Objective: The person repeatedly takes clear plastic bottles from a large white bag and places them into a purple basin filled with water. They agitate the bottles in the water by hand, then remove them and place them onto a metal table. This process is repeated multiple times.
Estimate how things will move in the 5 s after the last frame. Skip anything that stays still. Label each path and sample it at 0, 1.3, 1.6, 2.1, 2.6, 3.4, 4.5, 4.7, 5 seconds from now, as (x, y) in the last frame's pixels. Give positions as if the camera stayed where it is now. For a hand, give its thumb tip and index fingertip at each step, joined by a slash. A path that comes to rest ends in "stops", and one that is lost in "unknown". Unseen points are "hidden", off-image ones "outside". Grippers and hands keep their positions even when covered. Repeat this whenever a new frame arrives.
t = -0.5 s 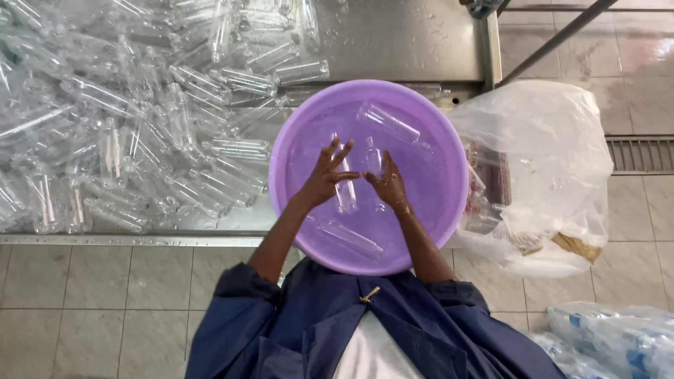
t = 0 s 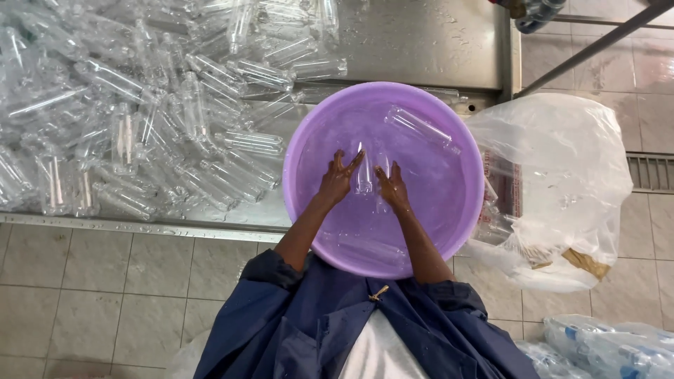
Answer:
clear plastic bottle: (361, 171) (363, 168) (371, 124) (370, 117) (364, 138) (381, 161) (245, 219) (229, 166) hidden
clear plastic bottle: (383, 181) (383, 165) (405, 118) (411, 116) (389, 151) (421, 165) (270, 212) (256, 172) hidden
clear plastic bottle: (420, 128) (420, 128) (420, 128) (420, 128) (420, 128) (420, 128) (420, 128) (420, 128) (437, 165)
left hand: (344, 174)/(365, 153) (370, 173)/(355, 147) (371, 155)/(356, 104) (376, 156)/(358, 109) (374, 165)/(347, 131) (358, 140)/(380, 156) (214, 208)/(240, 193) (217, 166)/(235, 162) (269, 135)/(254, 118)
right hand: (375, 166)/(393, 158) (372, 170)/(393, 156) (388, 143)/(417, 122) (392, 176)/(393, 155) (371, 167)/(395, 148) (427, 162)/(405, 167) (278, 202)/(280, 171) (312, 192)/(315, 174) (418, 185)/(422, 177)

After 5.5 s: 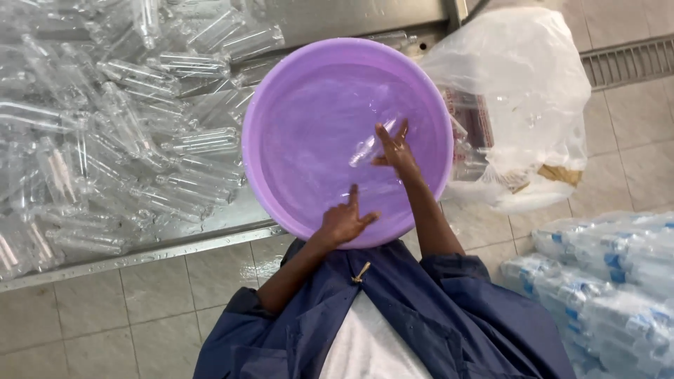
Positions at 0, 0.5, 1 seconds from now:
clear plastic bottle: (375, 143) (344, 94) (342, 116)
clear plastic bottle: (339, 208) (313, 170) (304, 150)
left hand: (381, 214)/(358, 186) (332, 158)/(303, 135) (328, 142)/(290, 129)
right hand: (374, 124)/(405, 115) (343, 121)/(322, 97) (338, 130)/(354, 115)

